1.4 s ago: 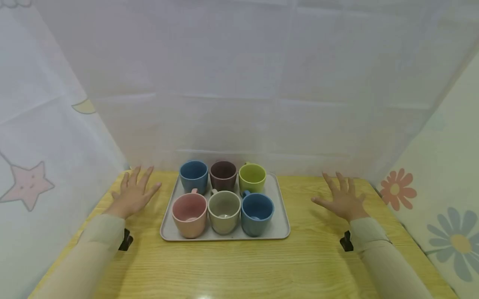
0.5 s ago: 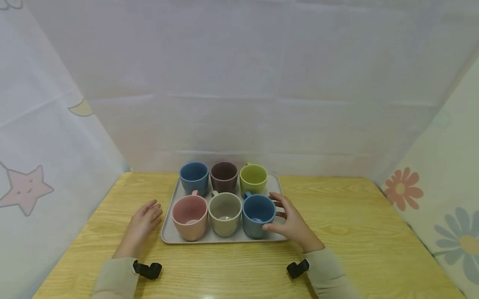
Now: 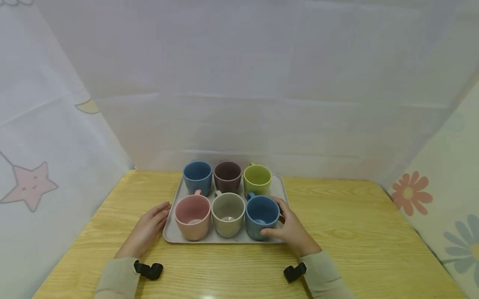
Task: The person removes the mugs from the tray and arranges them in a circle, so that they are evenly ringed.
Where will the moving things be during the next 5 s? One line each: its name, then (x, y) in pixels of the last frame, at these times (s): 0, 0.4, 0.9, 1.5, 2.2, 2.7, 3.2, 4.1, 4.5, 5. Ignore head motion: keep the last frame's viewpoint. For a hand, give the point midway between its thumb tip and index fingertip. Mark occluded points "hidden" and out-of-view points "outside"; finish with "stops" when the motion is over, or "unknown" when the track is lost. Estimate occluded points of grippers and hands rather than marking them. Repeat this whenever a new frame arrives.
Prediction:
blue mug: (262, 217) (262, 217) (264, 218) (283, 210) (309, 199) (328, 190) (344, 183) (352, 183) stops
right hand: (257, 214) (257, 214) (259, 214) (278, 205) (305, 194) (324, 183) (343, 176) (350, 177) stops

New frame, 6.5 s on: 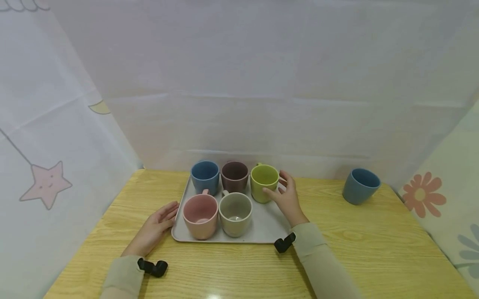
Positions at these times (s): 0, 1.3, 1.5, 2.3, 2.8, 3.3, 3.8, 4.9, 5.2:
lime green mug: (264, 183) (265, 183) (267, 185) (288, 187) (310, 184) (321, 187) (327, 189) (335, 187) (336, 186)
right hand: (266, 179) (263, 177) (264, 178) (287, 181) (309, 178) (321, 180) (328, 182) (336, 184) (336, 183)

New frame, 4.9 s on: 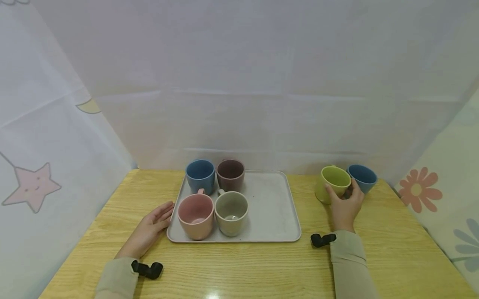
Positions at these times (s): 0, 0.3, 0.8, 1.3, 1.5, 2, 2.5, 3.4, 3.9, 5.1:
light grey mug: (231, 213) (231, 213) (231, 213) (231, 213) (231, 213) (231, 213) (231, 213) (243, 212) (272, 204) (322, 207)
right hand: (333, 181) (333, 180) (326, 171) (264, 182) (248, 194) (232, 207) (228, 207) (239, 206) (269, 197) (321, 199)

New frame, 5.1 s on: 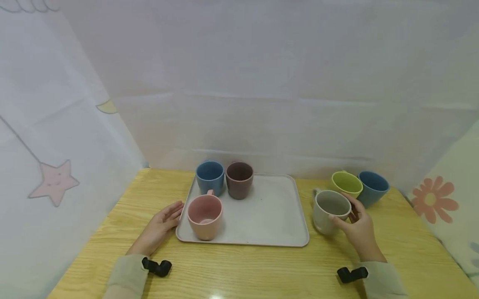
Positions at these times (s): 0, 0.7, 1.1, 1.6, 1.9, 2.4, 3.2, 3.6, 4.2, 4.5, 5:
light grey mug: (331, 212) (337, 213) stops
right hand: (330, 204) (337, 206) (340, 206) (344, 206) (355, 199) (336, 199) (238, 206) (214, 212) (203, 210) (202, 211) (209, 212)

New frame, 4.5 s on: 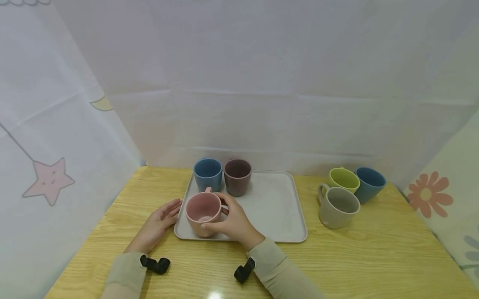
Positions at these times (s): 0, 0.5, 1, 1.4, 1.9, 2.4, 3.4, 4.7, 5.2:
pink mug: (204, 214) (211, 215) (225, 211) (247, 203) (280, 196) (315, 187) (394, 187) hidden hidden
right hand: (200, 208) (207, 209) (221, 205) (243, 198) (278, 191) (316, 181) (397, 179) unknown

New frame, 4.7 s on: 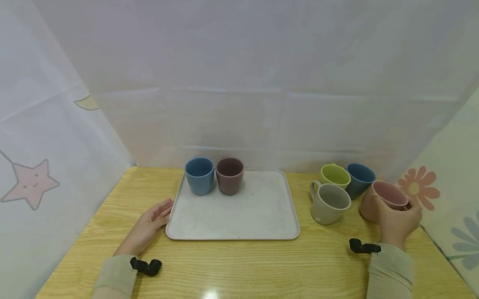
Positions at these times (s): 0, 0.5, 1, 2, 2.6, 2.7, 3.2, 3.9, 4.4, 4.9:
dark mauve mug: (230, 176) (230, 176) (230, 176) (230, 176) (230, 176) (230, 176) (228, 176) (229, 176) (230, 178) (239, 188)

